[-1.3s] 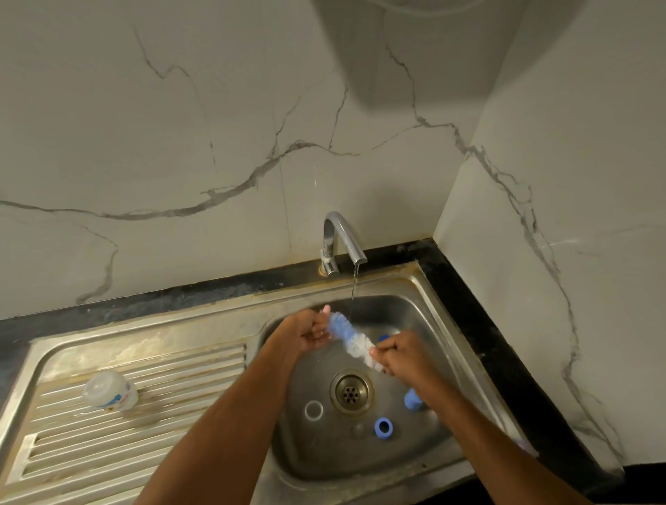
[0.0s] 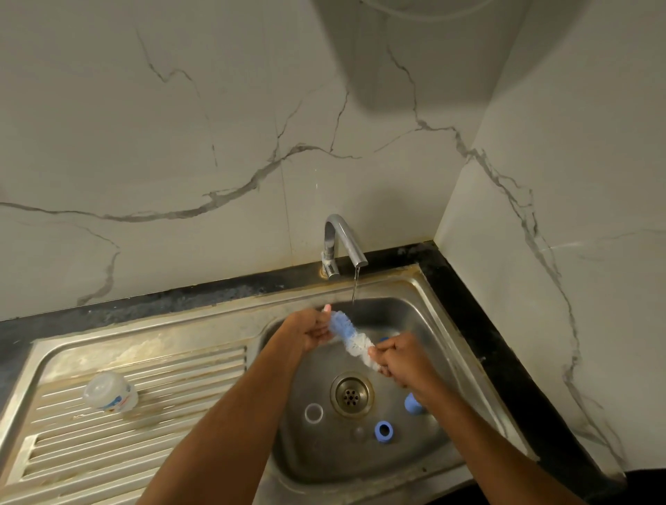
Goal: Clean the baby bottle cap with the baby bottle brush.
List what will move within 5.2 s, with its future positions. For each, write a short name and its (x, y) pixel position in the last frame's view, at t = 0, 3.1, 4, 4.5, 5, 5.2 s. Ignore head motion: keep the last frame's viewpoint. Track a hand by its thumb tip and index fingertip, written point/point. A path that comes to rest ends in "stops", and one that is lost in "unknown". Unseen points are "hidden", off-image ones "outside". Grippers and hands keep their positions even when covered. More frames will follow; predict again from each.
blue and white bottle brush: (357, 343) (396, 326) (383, 344) (322, 350) (282, 366) (293, 368)
clear bottle nipple: (325, 318) (351, 305) (351, 310) (278, 337) (223, 381) (227, 379)
left hand: (332, 314)/(337, 317) (351, 303)/(355, 305) (350, 310)/(350, 302) (280, 337)/(277, 329) (220, 390)/(220, 376) (223, 387)/(226, 372)
right hand: (372, 350)/(370, 358) (405, 341)/(403, 358) (394, 357)/(398, 374) (334, 362)/(340, 383) (297, 376)/(310, 400) (307, 379)/(317, 402)

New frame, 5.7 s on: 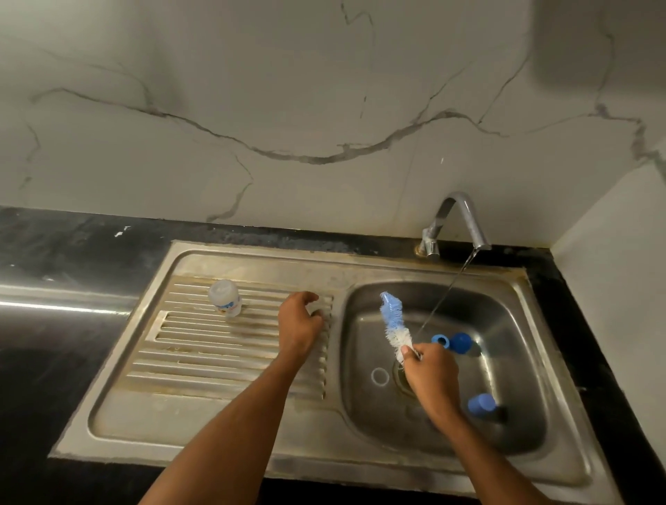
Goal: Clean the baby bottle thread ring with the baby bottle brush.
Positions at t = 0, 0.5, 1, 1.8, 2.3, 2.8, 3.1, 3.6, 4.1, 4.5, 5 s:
blue and white bottle brush: (396, 332) (466, 352) (505, 360) (512, 357) (505, 338) (464, 329) (452, 344) (450, 335) (456, 338) (464, 319) (471, 321)
dark blue domed bottle cap: (461, 343) (461, 343) (461, 343) (469, 336) (436, 309) (407, 298) (417, 307) (436, 302) (432, 303) (430, 299) (445, 293)
left hand: (322, 313)/(317, 296) (408, 320)/(417, 318) (460, 349)/(465, 340) (470, 347)/(471, 328) (442, 320)/(435, 298) (407, 292)/(403, 298) (411, 301)/(417, 307) (433, 291)/(434, 291) (426, 293)/(431, 290) (423, 295)/(430, 291) (438, 289)/(443, 283)
right hand: (405, 348)/(410, 371) (475, 367)/(479, 388) (510, 374)/(508, 393) (518, 372)/(516, 384) (510, 352)/(509, 377) (476, 342)/(476, 361) (461, 357)/(461, 366) (465, 355)/(459, 349) (468, 354)/(469, 355) (480, 335)/(469, 334) (475, 352)/(480, 345)

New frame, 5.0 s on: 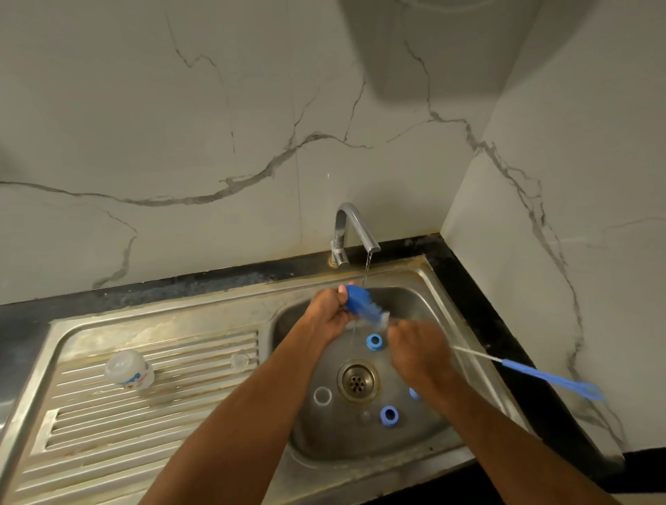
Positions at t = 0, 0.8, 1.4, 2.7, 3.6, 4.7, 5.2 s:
blue and white bottle brush: (381, 319) (357, 334) (364, 334) (359, 327) (360, 313) (365, 318) (355, 316)
dark blue domed bottle cap: (356, 298) (346, 304) (349, 302) (349, 294) (345, 283) (335, 291) (343, 294)
left hand: (348, 297)/(352, 289) (344, 299)/(345, 298) (343, 305)/(344, 300) (343, 295)/(346, 290) (337, 289)/(345, 284) (327, 290)/(332, 291) (330, 290)/(343, 292)
right hand: (391, 345)/(393, 338) (370, 344)/(369, 352) (373, 348)/(376, 346) (371, 336)/(371, 347) (379, 331)/(368, 329) (378, 327)/(373, 331) (368, 333)/(363, 327)

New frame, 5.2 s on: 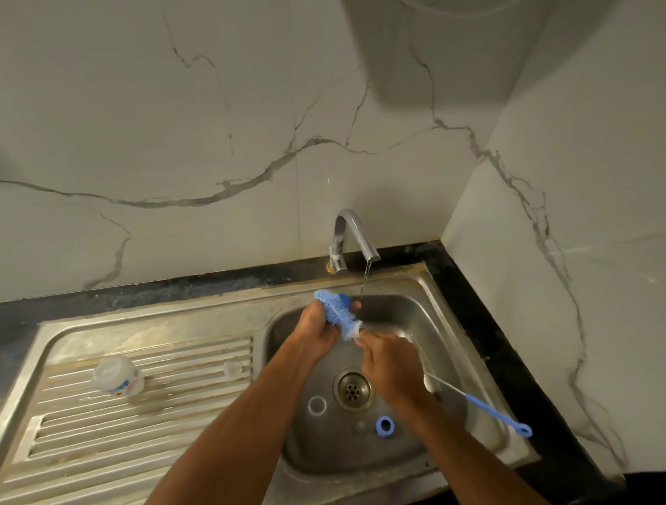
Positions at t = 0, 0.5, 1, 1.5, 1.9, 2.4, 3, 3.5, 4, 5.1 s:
blue and white bottle brush: (352, 327) (362, 317) (364, 318) (359, 326) (369, 319) (363, 325) (359, 322) (360, 325) (359, 327) (352, 331)
dark blue domed bottle cap: (340, 303) (335, 309) (338, 308) (329, 312) (337, 310) (336, 314) (332, 315) (331, 316) (327, 318) (329, 323)
right hand: (365, 345)/(360, 338) (370, 338)/(368, 343) (372, 341)/(369, 344) (371, 343)/(371, 349) (376, 342)/(373, 348) (372, 348)/(370, 347) (369, 338)/(370, 352) (370, 350)/(366, 352) (371, 344)/(371, 354) (367, 353)/(366, 357)

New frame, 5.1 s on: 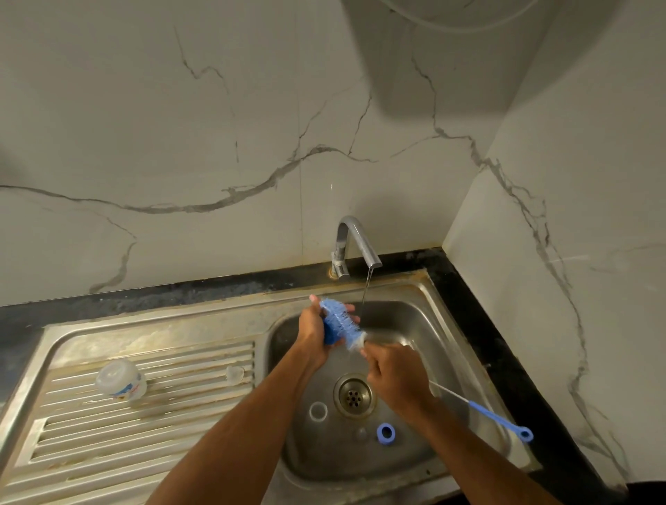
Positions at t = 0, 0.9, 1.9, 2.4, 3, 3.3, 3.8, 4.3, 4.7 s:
blue and white bottle brush: (354, 336) (369, 329) (407, 329) (410, 338) (413, 338) (414, 337) (415, 338) (402, 347) (365, 353)
dark blue domed bottle cap: (331, 328) (347, 320) (363, 304) (364, 310) (367, 312) (356, 304) (358, 309) (354, 316) (321, 327)
left hand: (318, 298)/(344, 308) (350, 334)/(350, 314) (364, 311)/(362, 292) (363, 310)/(363, 298) (371, 325)/(367, 303) (367, 320)/(355, 300) (368, 321)/(356, 302) (365, 326)/(350, 309) (334, 335)/(320, 317)
right hand: (369, 358)/(368, 363) (377, 346)/(378, 357) (413, 338)/(412, 355) (416, 343)/(418, 364) (419, 344)/(419, 359) (420, 345)/(422, 360) (421, 344)/(423, 363) (407, 354)/(415, 370) (371, 359)/(378, 373)

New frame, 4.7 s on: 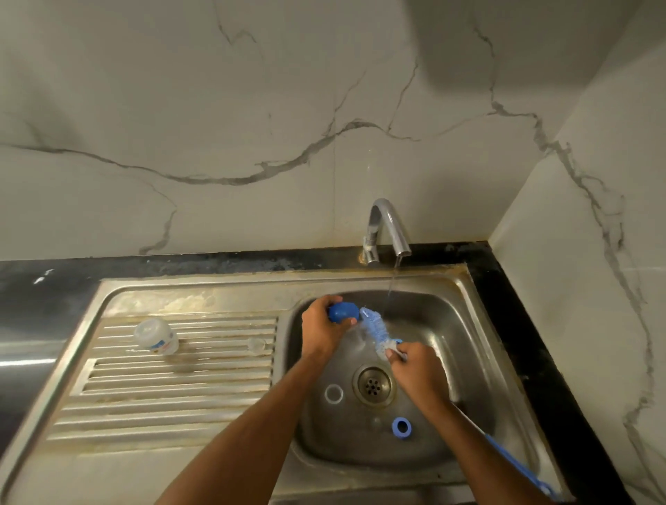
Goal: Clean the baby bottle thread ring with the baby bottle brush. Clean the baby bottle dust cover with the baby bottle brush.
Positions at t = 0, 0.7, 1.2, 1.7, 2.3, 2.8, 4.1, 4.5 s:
blue and white bottle brush: (384, 344) (279, 332) (262, 337) (268, 336) (378, 348) (437, 348) (431, 342) (405, 326)
dark blue domed bottle cap: (342, 311) (221, 329) (211, 343) (206, 343) (200, 344) stops
bright blue bottle thread ring: (399, 343) (399, 343) (399, 343) (399, 343) hidden hidden (377, 305) (354, 306)
left hand: (354, 321)/(341, 301) (221, 340)/(212, 313) (200, 347)/(203, 332) (199, 339)/(205, 324) (320, 331)/(325, 321) (397, 349)/(403, 346) (373, 304)/(376, 297) (351, 301)/(354, 298)
right hand: (390, 351)/(395, 366) (286, 339)/(291, 353) (268, 342)/(269, 355) (273, 343)/(273, 353) (384, 358)/(384, 375) (442, 356)/(440, 371) (434, 347)/(442, 369) (407, 329)/(410, 347)

